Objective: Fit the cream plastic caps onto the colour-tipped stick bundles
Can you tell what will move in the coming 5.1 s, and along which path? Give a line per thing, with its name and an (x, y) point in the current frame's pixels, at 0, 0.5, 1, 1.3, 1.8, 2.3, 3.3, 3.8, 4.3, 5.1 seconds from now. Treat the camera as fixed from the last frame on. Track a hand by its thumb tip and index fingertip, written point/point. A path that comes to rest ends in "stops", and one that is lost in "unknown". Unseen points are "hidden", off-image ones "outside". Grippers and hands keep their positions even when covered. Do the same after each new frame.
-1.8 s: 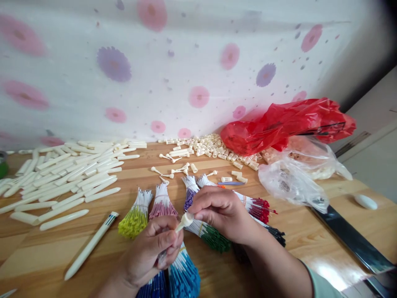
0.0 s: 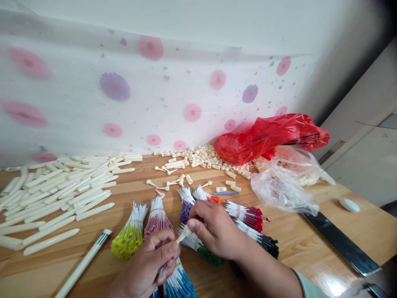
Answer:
cream plastic stem with knob head: (184, 235) (184, 230) (201, 172) (161, 218) (165, 223) (205, 177) hidden hidden hidden (179, 179)
small clear bag of parts: (164, 268) (165, 264) (154, 245) (152, 242) (151, 254) (148, 238) (149, 237) (145, 235) (145, 236) (155, 241)
left hand: (178, 240)/(169, 256) (181, 238)/(172, 254) (164, 219)/(164, 233) (155, 214)/(163, 224) (168, 227)/(164, 237) (156, 215)/(157, 226) (156, 215)/(160, 219) (150, 212)/(153, 223) (152, 213)/(154, 224) (161, 217)/(162, 230)
right hand: (188, 223)/(196, 230) (186, 216)/(196, 228) (205, 165)/(208, 171) (165, 207)/(171, 210) (167, 214)/(171, 219) (205, 170)/(207, 169) (206, 273)/(203, 276) (182, 178)/(183, 176) unknown

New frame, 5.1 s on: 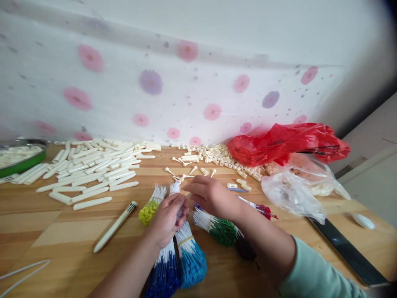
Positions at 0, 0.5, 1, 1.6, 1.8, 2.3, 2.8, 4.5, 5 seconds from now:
cream plastic stem with knob head: hidden (199, 202) (200, 205) (200, 207) (200, 207) (198, 205) (198, 204) (215, 174) (215, 174)
small clear bag of parts: (181, 212) (184, 221) (185, 223) (186, 225) (186, 226) (185, 226) (185, 223) (176, 207) (173, 207)
left hand: (186, 194)/(185, 206) (192, 203)/(191, 218) (194, 205)/(191, 219) (196, 207)/(192, 221) (196, 207)/(193, 221) (197, 206)/(192, 220) (194, 204)/(191, 219) (182, 190)/(184, 200) (174, 191)/(183, 195)
right hand: (192, 196)/(189, 196) (211, 202)/(209, 203) (209, 198)/(212, 206) (210, 201)/(213, 208) (209, 200)/(215, 210) (210, 202)/(213, 209) (211, 200)/(213, 207) (226, 170)/(227, 171) (204, 173)/(204, 169)

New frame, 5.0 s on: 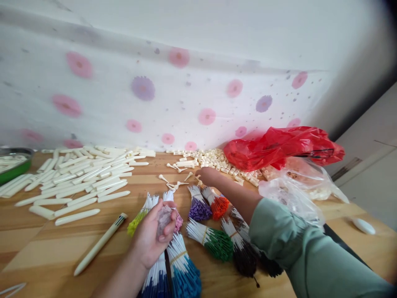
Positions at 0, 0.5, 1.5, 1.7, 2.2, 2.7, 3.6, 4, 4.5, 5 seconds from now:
cream plastic stem with knob head: (200, 183) hidden hidden hidden hidden (186, 212) stops
small clear bag of parts: (164, 220) (165, 221) (168, 228) (169, 230) (172, 228) (174, 233) stops
left hand: (166, 202)/(175, 206) (167, 201)/(173, 207) (172, 203)/(175, 215) (173, 204)/(175, 215) (174, 204)/(179, 215) (182, 211)/(182, 224) (183, 211)/(182, 222) stops
right hand: (199, 179)/(199, 175) (195, 181)/(195, 177) (176, 227)/(170, 222) (176, 226)/(174, 226) (188, 222)/(182, 221) (194, 212)/(194, 215) (192, 210)/(195, 217) (194, 209)/(196, 217) (193, 211)/(194, 215) (195, 212)/(197, 220)

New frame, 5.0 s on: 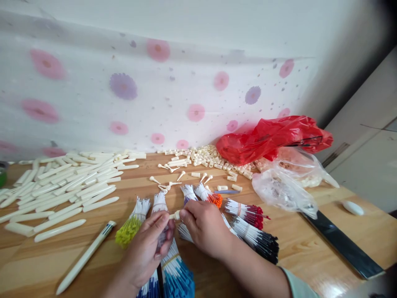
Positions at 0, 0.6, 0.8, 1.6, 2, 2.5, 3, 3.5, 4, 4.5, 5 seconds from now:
cream plastic stem with knob head: (175, 215) (180, 226) (182, 225) hidden hidden hidden (204, 176) stops
cream plastic stem with knob head: (174, 183) (174, 183) (174, 183) (165, 186) (159, 188) (159, 202) (166, 208) (174, 215) (178, 217) stops
small clear bag of parts: (162, 238) hidden hidden (152, 225) (155, 225) (155, 230) (156, 231) (160, 244) (165, 243) stops
left hand: (170, 213)/(170, 224) (174, 222)/(174, 233) (175, 220)/(176, 235) (155, 205)/(161, 210) (155, 204)/(167, 209) (155, 206)/(165, 213) (156, 208)/(164, 218) (170, 216)/(172, 235) (173, 218)/(174, 237) stops
right hand: (183, 214)/(187, 222) (186, 219)/(189, 232) (186, 217)/(192, 226) (173, 184)/(168, 185) (158, 188)/(157, 185) (160, 204)/(161, 197) (167, 225)/(161, 226) (184, 212)/(181, 209) (182, 212)/(186, 220) stops

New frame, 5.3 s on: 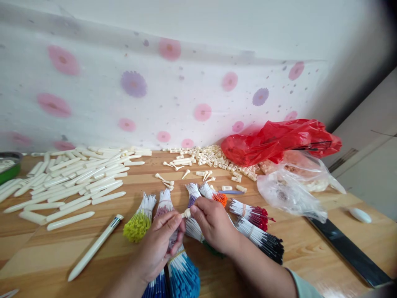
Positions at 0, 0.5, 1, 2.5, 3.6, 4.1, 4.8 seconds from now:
cream plastic stem with knob head: (186, 173) (186, 173) (186, 173) (183, 176) hidden (173, 201) (187, 211)
cream plastic stem with knob head: (185, 214) (186, 214) (185, 213) hidden (214, 181) stops
small clear bag of parts: (173, 238) (173, 238) (174, 237) (161, 220) (164, 226) (167, 230) (171, 237)
left hand: (182, 213)/(183, 231) (182, 214)/(182, 231) (183, 213)/(182, 230) (163, 201)/(172, 205) (166, 201)/(167, 215) (171, 205)/(176, 217) (182, 213)/(182, 228)
right hand: (193, 210)/(196, 220) (193, 208)/(193, 215) (191, 209)/(193, 218) (182, 176)/(181, 172) (168, 214)/(165, 215) (197, 202)/(200, 201) (193, 207)/(194, 211)

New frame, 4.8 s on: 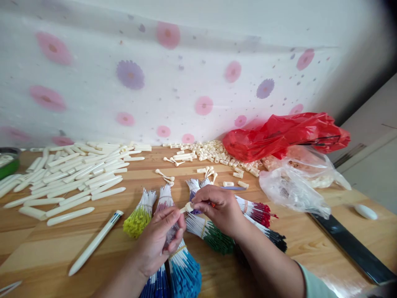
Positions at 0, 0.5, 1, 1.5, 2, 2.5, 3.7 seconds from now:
right hand: (193, 205)/(194, 208) (191, 206)/(193, 207) (201, 210)/(198, 208) (193, 210)/(193, 211) (194, 210)/(193, 214) (194, 214)/(190, 212) (194, 202)/(200, 213)

